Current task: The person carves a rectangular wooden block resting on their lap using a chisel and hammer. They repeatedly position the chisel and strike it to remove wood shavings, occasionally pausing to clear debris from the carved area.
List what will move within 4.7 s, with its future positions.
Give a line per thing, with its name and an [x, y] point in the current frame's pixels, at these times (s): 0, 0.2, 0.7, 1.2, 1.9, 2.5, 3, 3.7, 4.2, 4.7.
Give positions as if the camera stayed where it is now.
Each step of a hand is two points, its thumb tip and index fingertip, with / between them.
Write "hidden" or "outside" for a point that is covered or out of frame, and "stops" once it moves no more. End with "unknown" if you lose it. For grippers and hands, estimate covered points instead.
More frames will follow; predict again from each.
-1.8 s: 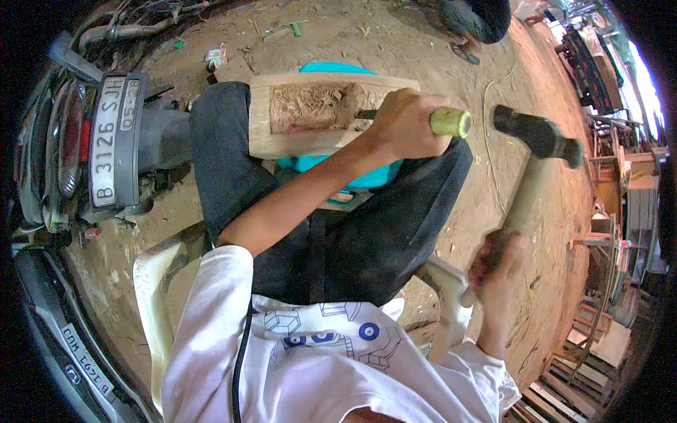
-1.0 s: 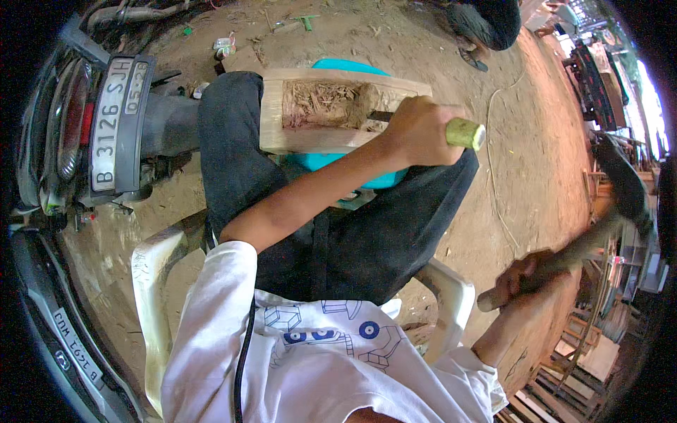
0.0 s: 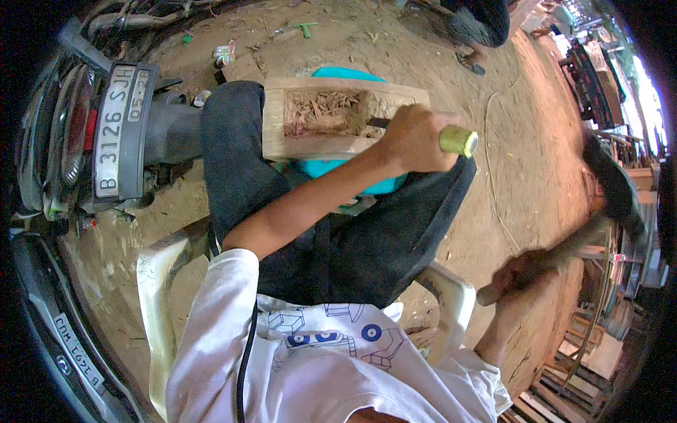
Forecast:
chisel with yellow-green handle: [429, 133] [429, 138] [428, 138] [431, 141] [426, 145] [413, 166] [342, 56] [332, 66] [332, 66] [341, 53]
hammer with wooden handle: [577, 241] [504, 206] [566, 246] [546, 244] [569, 288] [514, 215] [486, 214] [485, 208] [479, 211] [461, 215]
left hand: [453, 151]/[448, 140] [452, 149]/[448, 139] [452, 154]/[448, 141] [455, 162]/[451, 145] [447, 167]/[442, 151] [427, 195]/[433, 172] [383, 65]/[358, 56] [370, 80]/[340, 68] [371, 80]/[342, 71] [376, 59]/[353, 54]
right hand: [552, 267]/[518, 259] [484, 244]/[469, 248] [551, 276]/[525, 261] [524, 255]/[496, 255] [547, 321]/[516, 289] [516, 234]/[484, 244] [469, 230]/[458, 249] [472, 224]/[457, 248] [467, 228]/[452, 253] [450, 227]/[443, 252]

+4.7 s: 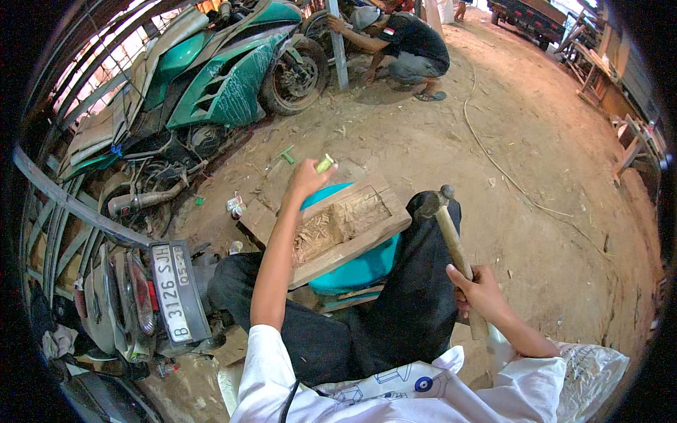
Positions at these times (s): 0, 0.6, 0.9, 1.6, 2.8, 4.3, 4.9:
chisel with yellow-green handle: [309, 178] [284, 197] [271, 200] [268, 200] stops
left hand: [335, 167]/[319, 172] [296, 167]/[305, 181] [283, 174]/[287, 188] [280, 173]/[284, 188] [271, 171]/[281, 187] [268, 168]/[291, 186] [270, 168]/[288, 183]

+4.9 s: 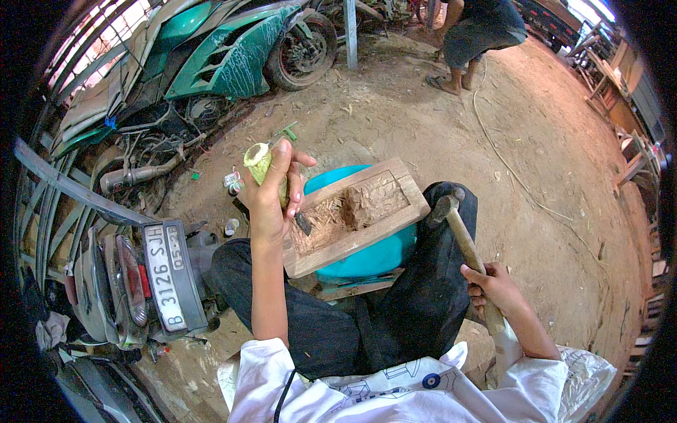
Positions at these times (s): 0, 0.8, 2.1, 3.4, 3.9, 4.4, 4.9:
chisel with yellow-green handle: [275, 183] [273, 183] [267, 183] [267, 186] [268, 189] [270, 189] [312, 189]
left hand: [282, 145]/[301, 162] [282, 145]/[304, 165] [274, 143]/[300, 160] [246, 138]/[291, 147] [243, 140]/[293, 150] [231, 144]/[286, 149] [285, 161]/[321, 173]

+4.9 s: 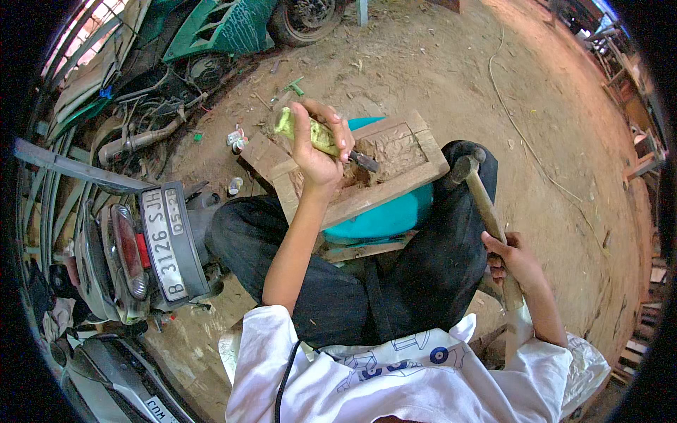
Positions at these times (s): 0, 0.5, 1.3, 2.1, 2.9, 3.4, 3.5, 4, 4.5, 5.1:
chisel with yellow-green handle: [322, 139] [320, 138] [327, 140] [324, 138] [340, 140] [369, 141] [372, 141] [359, 140] stops
hammer with wooden handle: [490, 219] [489, 220] [488, 219] [488, 219] [546, 159] [561, 143] [580, 146] [607, 153] [588, 144] [586, 143]
left hand: [291, 108]/[332, 121] [293, 110]/[333, 120] [307, 108]/[340, 124] [302, 104]/[333, 126] [358, 109]/[359, 126] [399, 120]/[389, 139] [407, 120]/[393, 140] [394, 127]/[381, 139] [385, 124]/[374, 137] [382, 134]/[375, 140]
right hand: [483, 234]/[493, 250] [483, 234]/[495, 249] [482, 236]/[492, 250] [482, 237]/[496, 249] [554, 196]/[515, 217] [558, 223]/[516, 218] [578, 223]/[527, 216] [605, 213]/[553, 197] [588, 205]/[536, 206] [584, 207]/[534, 212]

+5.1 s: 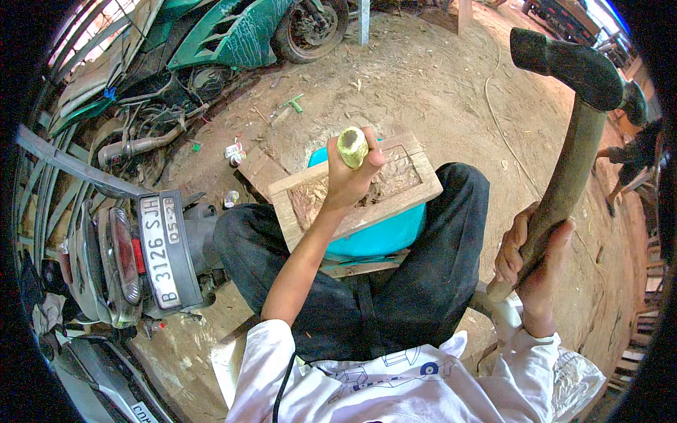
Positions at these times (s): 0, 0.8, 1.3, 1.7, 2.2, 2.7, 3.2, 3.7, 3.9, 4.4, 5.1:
chisel with yellow-green handle: [355, 163] [345, 156] [344, 152] [343, 153] [341, 151] [361, 154] [350, 159] [380, 171] [389, 167] [392, 163] [402, 162]
hammer with wooden handle: [573, 164] [564, 160] [562, 161] [559, 160] [553, 160] [598, 193] [593, 183] [616, 220] [634, 254] [581, 194] [503, 196]
left hand: [379, 157]/[372, 161] [364, 149]/[374, 103] [354, 146]/[349, 86] [358, 142]/[352, 87] [357, 138]/[353, 92] [392, 135]/[379, 153] [373, 134]/[366, 153] [405, 152]/[394, 164] [415, 159]/[403, 154] [411, 148]/[400, 153] [433, 158]/[416, 152]
right hand: [570, 225]/[523, 231] [564, 217]/[519, 226] [565, 213]/[515, 234] [559, 216]/[516, 225] [560, 209]/[508, 234] [591, 244]/[535, 226] [590, 235]/[537, 219] [619, 252]/[577, 227] [633, 279]/[603, 237] [558, 250]/[517, 255] [503, 229]/[495, 246]

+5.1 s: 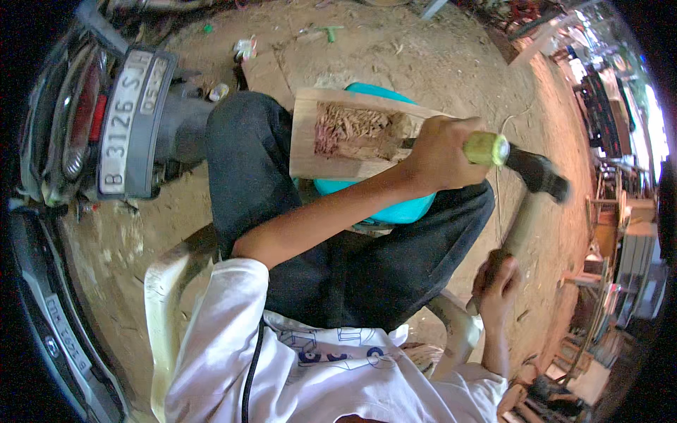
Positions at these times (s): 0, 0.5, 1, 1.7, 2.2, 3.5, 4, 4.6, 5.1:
hammer with wooden handle: [518, 227] [587, 263] [576, 294] [555, 261] [592, 279] [553, 237] [587, 298] [557, 244] [590, 326]
left hand: [488, 161]/[476, 146] [487, 171]/[480, 149] [488, 171]/[482, 151] [488, 171]/[482, 152] [487, 171]/[480, 147] [475, 169]/[473, 148] [484, 176]/[482, 151] [474, 164]/[472, 142] [480, 169]/[472, 152]
right hand: [508, 256]/[488, 265] [561, 291]/[534, 271] [510, 295]/[508, 290] [518, 284]/[506, 272] [562, 301]/[539, 276] [533, 272]/[513, 268] [540, 297]/[521, 288] [539, 273]/[512, 277] [551, 329]/[530, 302]

